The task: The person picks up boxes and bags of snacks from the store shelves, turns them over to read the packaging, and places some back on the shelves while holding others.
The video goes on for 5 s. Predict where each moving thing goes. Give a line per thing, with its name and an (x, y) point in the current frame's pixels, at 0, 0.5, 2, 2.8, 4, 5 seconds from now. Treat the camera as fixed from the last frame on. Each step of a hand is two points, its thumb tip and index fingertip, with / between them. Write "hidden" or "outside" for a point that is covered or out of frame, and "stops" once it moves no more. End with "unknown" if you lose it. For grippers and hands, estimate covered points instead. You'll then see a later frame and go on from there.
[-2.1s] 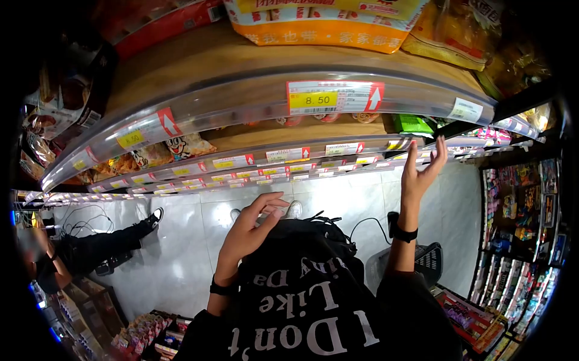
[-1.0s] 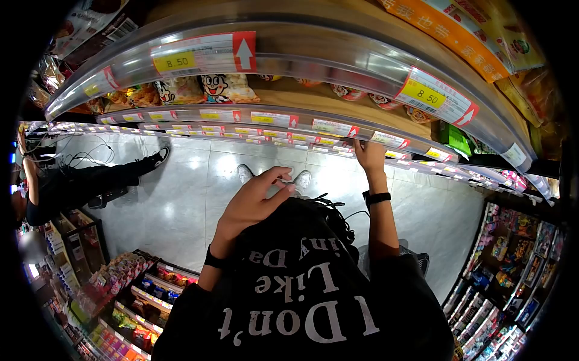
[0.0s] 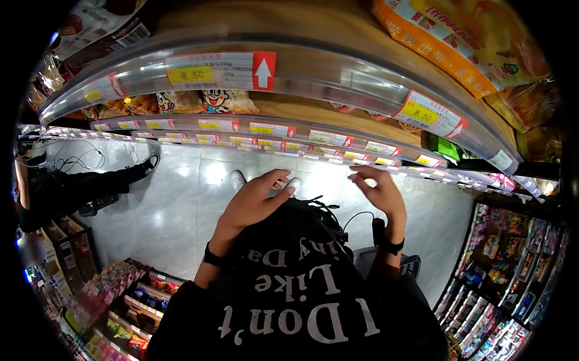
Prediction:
red-lidded snack jar: (377, 116) (384, 117) (282, 186) hidden hidden hidden
chocolate pie bag: (104, 27) (104, 27) (104, 27) (104, 27) (104, 27) outside
left hand: (290, 190)/(288, 172) (263, 182)/(262, 164) (246, 216)/(267, 159) (222, 171)/(232, 148) (176, 163)/(185, 148) (154, 145)/(157, 132)
right hand: (354, 176)/(355, 166) (382, 118)/(398, 120) (269, 200)/(317, 135) (387, 110)/(428, 108) (116, 76)/(98, 79) unknown

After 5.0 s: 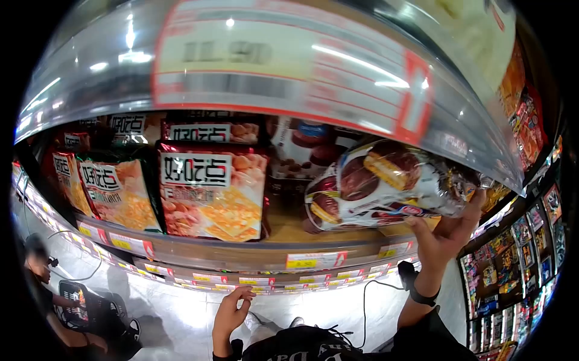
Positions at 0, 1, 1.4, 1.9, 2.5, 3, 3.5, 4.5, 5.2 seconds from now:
chocolate pie bag: (385, 185) (424, 316) (410, 298) (403, 295) (400, 299) (384, 277) (370, 172) (353, 179) (353, 179)
red almond biscuit pack: (214, 192) (214, 192) (214, 192) (214, 192) (214, 192) (214, 192) (214, 192) (214, 192) (221, 209)
left hand: (247, 298)/(251, 287) (391, 340)/(364, 302) (399, 319)/(383, 294) (388, 307)/(371, 287) (396, 324)/(372, 297) (354, 339)/(343, 318) (250, 316)/(250, 306) (189, 291)/(191, 289) (185, 297)/(185, 293)
right hand: (410, 216)/(476, 188) (454, 303)/(468, 286) (432, 317)/(457, 277) (430, 320)/(425, 293) (416, 320)/(418, 293) (413, 303)/(411, 270) (411, 204)/(414, 182) (264, 258)/(305, 235) (200, 236)/(207, 190)

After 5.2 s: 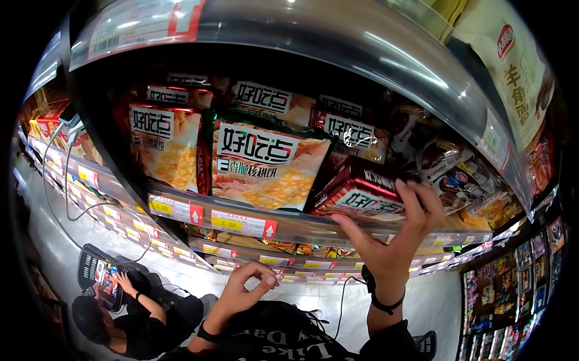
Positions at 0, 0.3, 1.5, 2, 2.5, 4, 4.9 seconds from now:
red almond biscuit pack: (362, 194) (385, 209) (331, 272) (358, 176) (359, 179) (366, 154) (357, 175)
green walnut biscuit pack: (267, 167) (267, 167) (267, 167) (267, 167) (267, 167) (283, 250) (274, 159)
left hand: (273, 278)/(272, 274) (273, 284)/(272, 281) (291, 325)/(292, 272) (281, 334)/(293, 300) (284, 300)/(275, 274) (298, 326)/(240, 223) (303, 186)/(251, 146)
right hand: (342, 215)/(398, 178) (353, 224)/(395, 227) (348, 284)/(389, 242) (383, 188)/(400, 172) (352, 200)/(409, 171) (359, 209)/(363, 191) (356, 206)/(363, 187)

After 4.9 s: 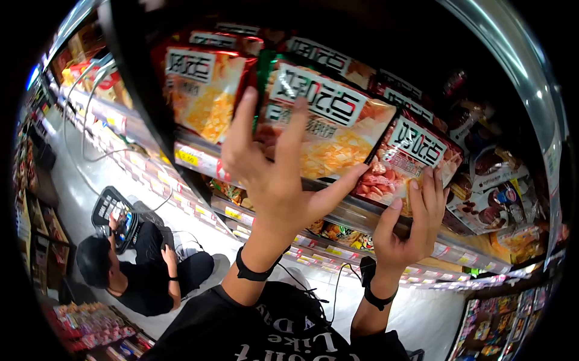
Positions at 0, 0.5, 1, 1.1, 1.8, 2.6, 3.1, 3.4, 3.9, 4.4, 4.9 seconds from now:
red almond biscuit pack: (409, 162) (416, 167) (429, 175) (431, 176) (430, 192) stops
green walnut biscuit pack: (324, 122) (340, 121) (340, 138) (340, 138) (350, 152) stops
yellow Pejoy box: hidden hidden hidden hidden (422, 277) (407, 272) (410, 273) (418, 276) (430, 305) (426, 328) (420, 334)
left hand: (349, 160)/(300, 99) (352, 157)/(328, 100) (351, 187)/(316, 133) (353, 192)/(316, 140) (368, 270)/(357, 247) (379, 322)/(374, 311) (373, 321)/(369, 308) (372, 323)/(367, 311) (405, 323)/(409, 307) (416, 331)/(412, 327) (414, 330)/(409, 331)
right hand: (401, 197)/(414, 177) (404, 204)/(419, 188) (405, 210)/(424, 195) (394, 220)/(424, 198) (427, 293)/(430, 291) (411, 271)/(414, 264) (413, 276)/(420, 268) (421, 284)/(429, 277) (435, 310)/(443, 301) (445, 325)/(449, 311) (445, 323)/(445, 317)

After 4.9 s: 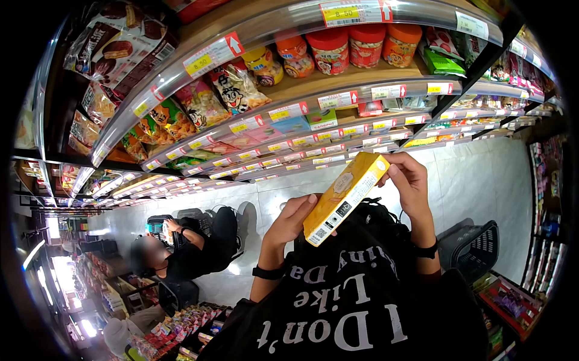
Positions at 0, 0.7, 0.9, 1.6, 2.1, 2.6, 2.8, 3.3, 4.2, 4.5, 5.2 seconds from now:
yellow Pejoy box: (346, 199) (356, 187) (356, 179) (364, 150) (356, 121) (354, 116) (352, 115) (348, 114) stops
left hand: (313, 193)/(333, 197) (328, 206)/(328, 188) (332, 201)/(327, 184) (318, 195)/(315, 180) (316, 203)/(312, 186) (313, 201)/(309, 184) (313, 201)/(308, 184) (318, 205)/(313, 189) (322, 214)/(319, 197) (319, 212)/(316, 195) (327, 212)/(321, 194)
right hand: (387, 166)/(377, 154) (379, 174)/(379, 149) (376, 177)/(379, 152) (377, 154)/(378, 140) (365, 125)/(362, 115) (366, 119)/(363, 108) (364, 118)/(361, 105) (356, 109)/(359, 110) (349, 105)/(350, 99) (377, 108)/(374, 97) (390, 108)/(392, 100)

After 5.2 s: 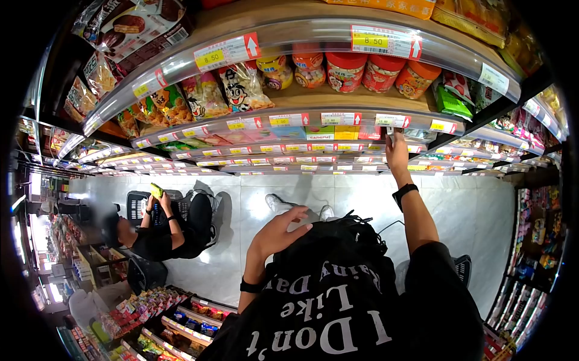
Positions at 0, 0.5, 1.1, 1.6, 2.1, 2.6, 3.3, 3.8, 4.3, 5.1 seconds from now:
white snack box: (391, 136) (392, 154) (363, 205) (389, 154) (385, 134) (381, 134) hidden hidden hidden hidden
left hand: (308, 226)/(306, 207) (322, 225)/(320, 205) (342, 205)/(335, 178) (322, 199)/(320, 183) (306, 191)/(304, 180) (282, 176)/(283, 169) (280, 158)/(282, 153) (290, 154)/(290, 147) (343, 146)/(337, 141) (388, 153)/(378, 144)
right hand: (389, 134)/(393, 126) (390, 168)/(395, 159) (385, 224)/(385, 205) (398, 173)/(403, 159) (387, 142)/(388, 133) (385, 140)/(384, 129) (381, 153)/(381, 133) (382, 148)/(383, 132) (416, 126)/(418, 125) (425, 132)/(428, 130)

